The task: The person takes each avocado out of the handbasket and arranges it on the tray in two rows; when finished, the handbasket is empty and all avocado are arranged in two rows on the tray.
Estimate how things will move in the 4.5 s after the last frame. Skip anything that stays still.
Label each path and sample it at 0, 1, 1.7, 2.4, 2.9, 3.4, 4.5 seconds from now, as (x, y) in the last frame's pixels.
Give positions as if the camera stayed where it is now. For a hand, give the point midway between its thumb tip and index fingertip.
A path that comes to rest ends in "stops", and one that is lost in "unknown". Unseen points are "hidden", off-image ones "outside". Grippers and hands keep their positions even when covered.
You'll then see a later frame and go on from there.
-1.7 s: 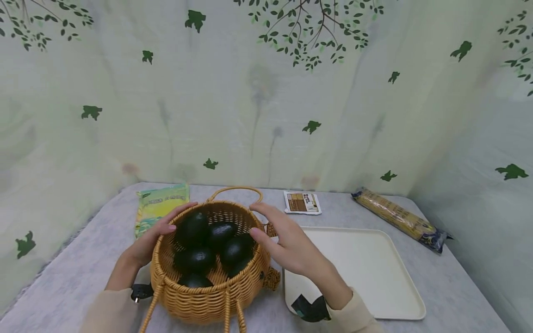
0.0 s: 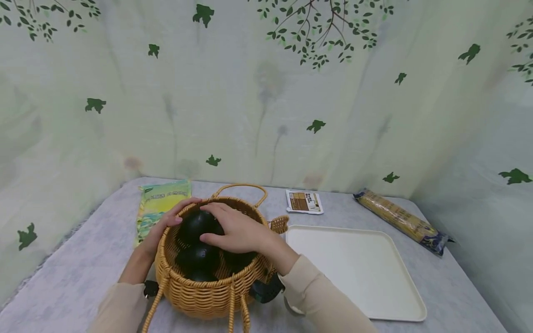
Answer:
dark green avocado: (196, 227) (196, 231) (195, 231) (192, 236) (203, 235) (210, 233) (225, 235)
right hand: (194, 221) (194, 229) (192, 222) (191, 226) (204, 227) (213, 228) (232, 227)

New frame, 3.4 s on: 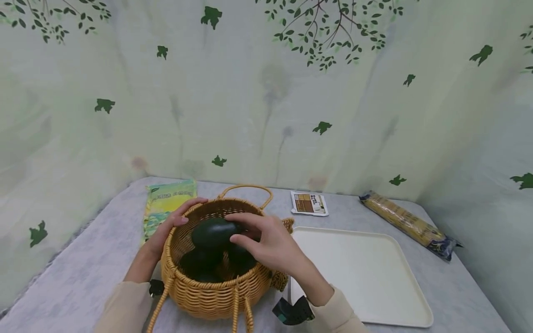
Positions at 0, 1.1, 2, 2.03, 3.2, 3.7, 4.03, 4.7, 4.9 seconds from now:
dark green avocado: (216, 234) (231, 236) (249, 226) (250, 226) (270, 223) (280, 225) (284, 225) (293, 231) (296, 233)
right hand: (219, 229) (238, 228) (259, 218) (260, 218) (278, 214) (287, 215) (293, 214) (300, 220) (302, 221)

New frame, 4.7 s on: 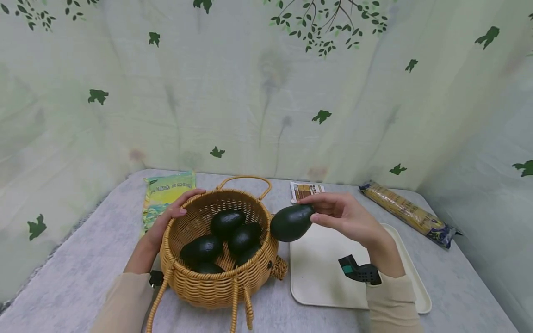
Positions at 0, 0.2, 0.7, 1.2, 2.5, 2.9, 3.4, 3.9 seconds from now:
dark green avocado: (291, 223) (295, 225) (302, 231) (309, 234) (305, 238) (304, 236) (303, 232) (302, 231)
right hand: (298, 211) (300, 212) (308, 218) (312, 221) (301, 227) (300, 222) (295, 220) (294, 219)

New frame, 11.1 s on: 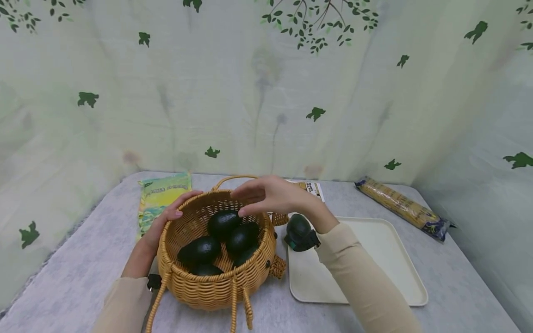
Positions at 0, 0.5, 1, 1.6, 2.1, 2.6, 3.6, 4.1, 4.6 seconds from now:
right hand: (228, 205) (212, 211) (197, 221) (190, 231) (192, 228) (191, 239) (190, 246) (189, 248) (191, 250)

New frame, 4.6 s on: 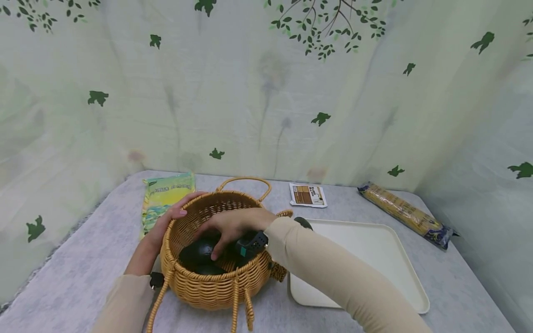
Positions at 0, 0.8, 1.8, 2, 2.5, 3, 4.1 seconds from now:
dark green avocado: (200, 253) (199, 251) (203, 245) (205, 242) (206, 243) (205, 238) (210, 232)
right hand: (195, 249) (192, 245) (194, 239) (195, 236) (197, 238) (196, 235) (201, 229)

